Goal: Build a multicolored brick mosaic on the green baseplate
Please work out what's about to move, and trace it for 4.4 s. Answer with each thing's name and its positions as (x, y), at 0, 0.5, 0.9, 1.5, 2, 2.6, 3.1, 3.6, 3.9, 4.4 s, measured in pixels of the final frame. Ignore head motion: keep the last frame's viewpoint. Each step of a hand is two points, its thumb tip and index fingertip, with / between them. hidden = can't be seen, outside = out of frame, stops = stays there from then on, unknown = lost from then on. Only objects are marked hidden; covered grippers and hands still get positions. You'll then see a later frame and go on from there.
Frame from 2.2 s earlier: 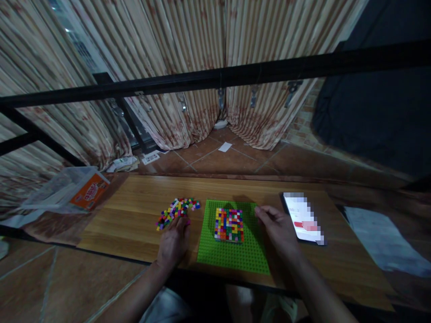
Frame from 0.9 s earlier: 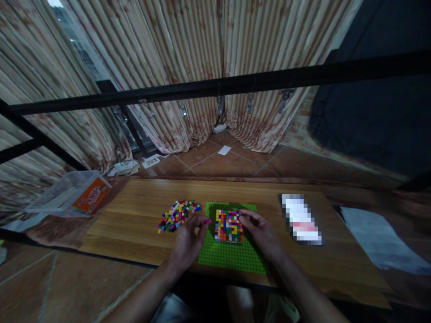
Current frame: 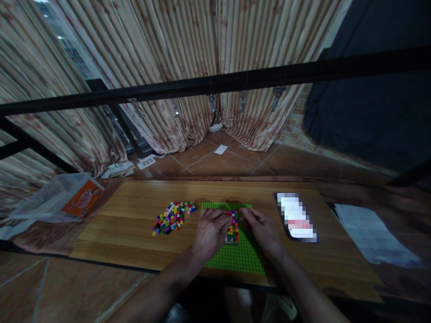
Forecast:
left hand: (231, 221)/(233, 225) (231, 222)/(233, 225) (230, 223)/(232, 226) (231, 228)/(236, 223) (175, 217)/(179, 214) (181, 225)/(184, 222) (185, 230)/(194, 224) (191, 223)/(194, 225) (192, 223)/(195, 226) (190, 221)/(194, 222)
right hand: (242, 209)/(239, 215) (236, 221)/(235, 212) (235, 221)/(234, 212) (234, 221)/(232, 214) (239, 216)/(238, 211) stops

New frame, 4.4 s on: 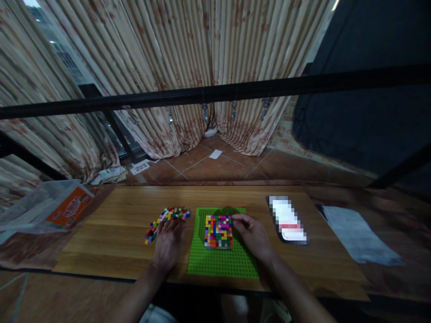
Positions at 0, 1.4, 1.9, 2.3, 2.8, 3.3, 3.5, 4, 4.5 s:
left hand: (184, 227)/(189, 228) (218, 226)/(221, 225) (217, 227)/(220, 225) (214, 223)/(219, 221) (215, 223)/(219, 221) (216, 222)/(220, 222) (215, 221)/(219, 222) (219, 223)/(220, 221) (220, 223)/(222, 223)

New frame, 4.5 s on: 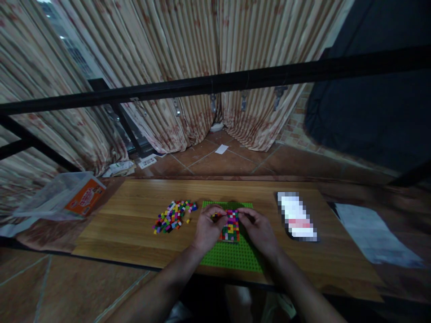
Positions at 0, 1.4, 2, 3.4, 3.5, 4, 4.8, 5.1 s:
left hand: (226, 217)/(228, 217) (224, 220)/(227, 218) (205, 220)/(207, 215) (222, 218)/(227, 221) stops
right hand: (239, 214)/(235, 211) (234, 220)/(230, 209) (232, 217)/(229, 209) stops

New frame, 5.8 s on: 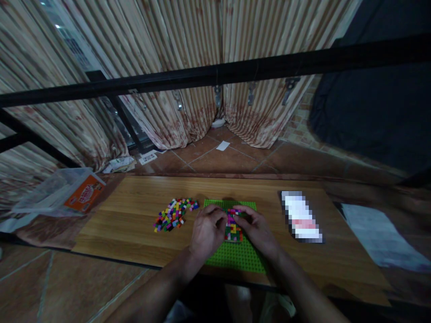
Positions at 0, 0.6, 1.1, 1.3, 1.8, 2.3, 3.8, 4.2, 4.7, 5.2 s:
left hand: (224, 218)/(228, 223) (223, 221)/(230, 220) (197, 221)/(201, 217) (187, 214)/(190, 213) (189, 210)/(192, 210) (192, 212)/(195, 214) (221, 218)/(225, 222) (221, 217)/(225, 221) (217, 212)/(221, 203) (226, 215)/(225, 205)

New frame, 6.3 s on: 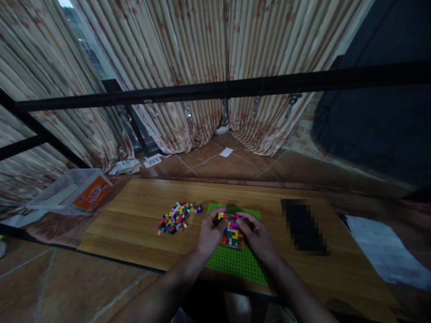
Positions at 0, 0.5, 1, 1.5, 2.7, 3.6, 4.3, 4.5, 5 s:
left hand: (230, 221)/(227, 211) (230, 221)/(227, 213) (230, 219)/(227, 213) (232, 218)/(228, 214) (198, 219)/(199, 219) (194, 215)/(197, 211) unknown
right hand: (237, 220)/(234, 215) (231, 220)/(232, 217) (235, 218)/(233, 217) (240, 216)/(234, 217) (241, 214)/(237, 225) stops

